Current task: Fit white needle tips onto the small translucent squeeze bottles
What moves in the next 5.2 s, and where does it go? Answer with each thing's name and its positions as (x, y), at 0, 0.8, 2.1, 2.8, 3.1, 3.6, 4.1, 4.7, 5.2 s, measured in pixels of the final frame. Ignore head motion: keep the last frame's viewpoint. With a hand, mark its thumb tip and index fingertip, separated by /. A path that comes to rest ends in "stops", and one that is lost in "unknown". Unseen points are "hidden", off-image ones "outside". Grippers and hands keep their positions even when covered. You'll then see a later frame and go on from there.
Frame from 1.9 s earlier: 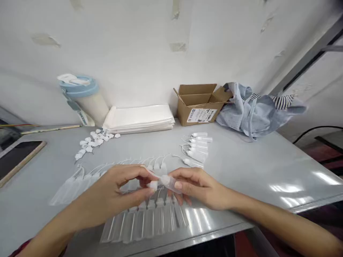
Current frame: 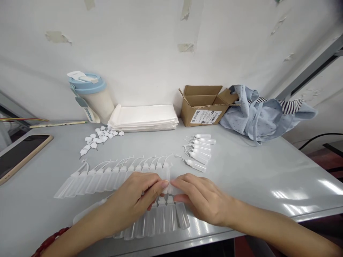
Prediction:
translucent squeeze bottle: (177, 189) (182, 184) (179, 186) (180, 187) (177, 180) (204, 137) (204, 141) stops
white needle tip: (167, 187) (168, 184) (168, 189) (171, 191) (167, 180) (194, 135) (195, 140) stops
translucent squeeze bottle: (182, 215) (182, 215) (182, 215) (182, 215) (182, 215) (182, 215) (182, 215) (182, 215) (183, 207)
white needle tip: hidden hidden hidden hidden hidden hidden (94, 149) (109, 140) (122, 146)
left hand: (166, 179)/(154, 205) (171, 188)/(168, 193) (169, 193)/(162, 204) (169, 198)/(170, 194) (166, 183)/(167, 177) (82, 147)/(69, 154) (98, 146)/(89, 152) (114, 140)/(108, 142) (126, 146)/(122, 148)
right hand: (177, 198)/(171, 185) (180, 186)/(174, 182) (183, 181)/(175, 187) (180, 173)/(192, 189) (179, 175)/(181, 189) (203, 138)/(206, 136) (204, 142)/(206, 141) (200, 153)/(203, 159) (180, 214)/(199, 224)

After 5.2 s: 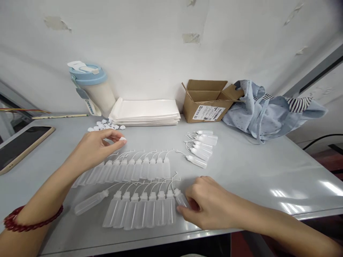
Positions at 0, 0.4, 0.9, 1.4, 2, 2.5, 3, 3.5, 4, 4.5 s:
translucent squeeze bottle: (183, 201) (186, 192) (177, 185) (178, 189) (178, 187) (177, 183) (178, 180) (178, 178) (178, 179) (179, 175)
white needle tip: (123, 139) (125, 141) (158, 176) (162, 181) (162, 181) (162, 177) (163, 177) (164, 174) (164, 177) (163, 174)
left hand: (127, 140)/(123, 141) (129, 142)/(126, 141) (157, 178)/(163, 177) (165, 186)/(168, 183) (160, 185)/(169, 179) (164, 181)/(169, 173) (165, 182)/(166, 188) (168, 174)/(166, 189) (168, 179)/(166, 192) (169, 177)/(169, 180)
right hand: (179, 208)/(198, 218) (184, 197)/(202, 201) (179, 190)/(187, 201) (178, 189)/(180, 203) (180, 186)/(172, 200) (180, 180)/(178, 199) (183, 172)/(178, 172) (183, 171)/(179, 173) (183, 174)/(180, 176) (180, 186)/(180, 170)

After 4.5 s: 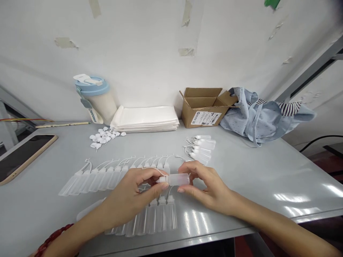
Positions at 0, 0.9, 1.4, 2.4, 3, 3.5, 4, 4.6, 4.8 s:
white needle tip: (163, 179) (165, 181) (164, 182) (165, 181) (165, 185) (166, 185) (164, 181) (166, 186) (165, 179)
left hand: (169, 181)/(169, 185) (170, 183)/(177, 179) (168, 181)/(174, 184) (169, 185)/(172, 188) (170, 188)/(167, 201) (164, 190)/(172, 183) (167, 183)/(166, 194) (167, 192)/(164, 194) (165, 183)/(170, 179)
right hand: (179, 190)/(179, 174) (182, 184)/(181, 176) (185, 187)/(179, 181) (186, 188)/(184, 179) (187, 189)/(184, 182) (184, 189)/(185, 182) (186, 185)/(183, 180) (184, 186)/(179, 185) (182, 180)/(177, 180)

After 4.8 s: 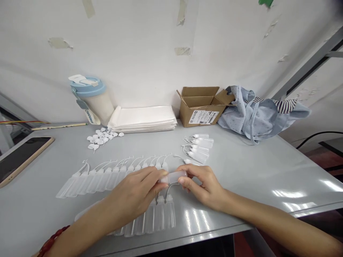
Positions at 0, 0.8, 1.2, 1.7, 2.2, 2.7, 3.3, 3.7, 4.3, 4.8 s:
translucent squeeze bottle: (176, 177) (203, 143) stops
white needle tip: (163, 179) (195, 138) (195, 141) stops
translucent squeeze bottle: (170, 213) (170, 213) (170, 213) (170, 212) (174, 208) (178, 202) (185, 199) (185, 181) (178, 197) (179, 195)
white needle tip: hidden (92, 147) (97, 145) (100, 147) (101, 148) (101, 150) (125, 152) (151, 179) (162, 191) (168, 193)
left hand: (163, 183)/(168, 179) (86, 137)/(85, 137) (98, 143)/(94, 144) (102, 144)/(99, 148) (102, 146)/(98, 148) (102, 147)/(95, 152) (127, 152)/(123, 154) (152, 177)/(155, 179) (161, 193)/(170, 190) (164, 194)/(172, 196)
right hand: (180, 179)/(175, 180) (197, 150)/(195, 142) (175, 198)/(173, 197) (171, 219)/(174, 220) (172, 214)/(180, 217) (173, 216)/(183, 214) (182, 203)/(196, 205) (181, 186)/(191, 192) (175, 202)/(179, 210) (176, 197)/(170, 203)

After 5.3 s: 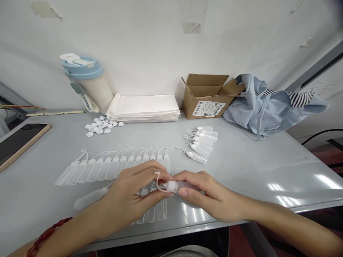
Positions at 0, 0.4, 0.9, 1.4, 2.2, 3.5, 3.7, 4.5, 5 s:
translucent squeeze bottle: (184, 188) (184, 186) (180, 187) (180, 192) (182, 177) (185, 182) (188, 181) (187, 179) (187, 184)
white needle tip: (170, 186) (171, 184) (170, 186) (169, 193) (170, 175) (169, 181) (172, 182) stops
left hand: (168, 189)/(171, 184) (168, 190)/(174, 177) (171, 182)/(170, 189) (168, 192)/(175, 192) (151, 162)/(147, 170) (169, 184)/(168, 189) (166, 188)/(170, 187) (168, 191)/(169, 191) (166, 194)/(170, 193)
right hand: (179, 192)/(166, 189) (180, 190)/(169, 189) (180, 193)/(171, 179) (180, 189)/(177, 186) (183, 178)/(178, 172) (183, 196)/(181, 175) (185, 186)/(179, 179) (181, 179)/(179, 186) (188, 199)/(179, 177)

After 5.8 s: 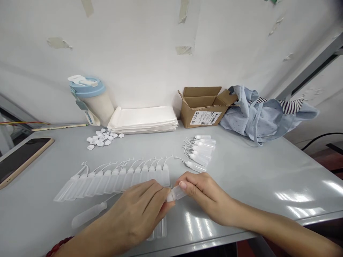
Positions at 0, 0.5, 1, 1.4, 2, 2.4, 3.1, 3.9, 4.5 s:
translucent squeeze bottle: (178, 192) (204, 149) (204, 159) (204, 162) (197, 167) stops
white needle tip: (170, 196) (194, 146) (193, 157) (193, 157) (188, 162) stops
translucent squeeze bottle: (161, 227) (161, 227) (161, 227) (161, 227) (161, 227) (157, 222) (180, 212) (170, 177) (177, 181)
white needle tip: hidden hidden (91, 147) (108, 143) (122, 145) (123, 147) (124, 147) (156, 165) (172, 181)
left hand: (167, 202)/(171, 202) (119, 142)/(118, 140) (92, 140)/(91, 141) (109, 143)/(107, 140) (122, 147)/(121, 145) (124, 150)/(124, 149) (125, 150)/(125, 150) (153, 167)/(153, 165) (170, 184)/(171, 184)
right hand: (180, 181)/(181, 199) (201, 151)/(200, 147) (201, 159)/(201, 158) (200, 160)/(199, 162) (173, 214)/(192, 222) (162, 216)/(185, 222) (178, 209)/(200, 224) (171, 182)/(173, 184) (176, 174)/(181, 190)

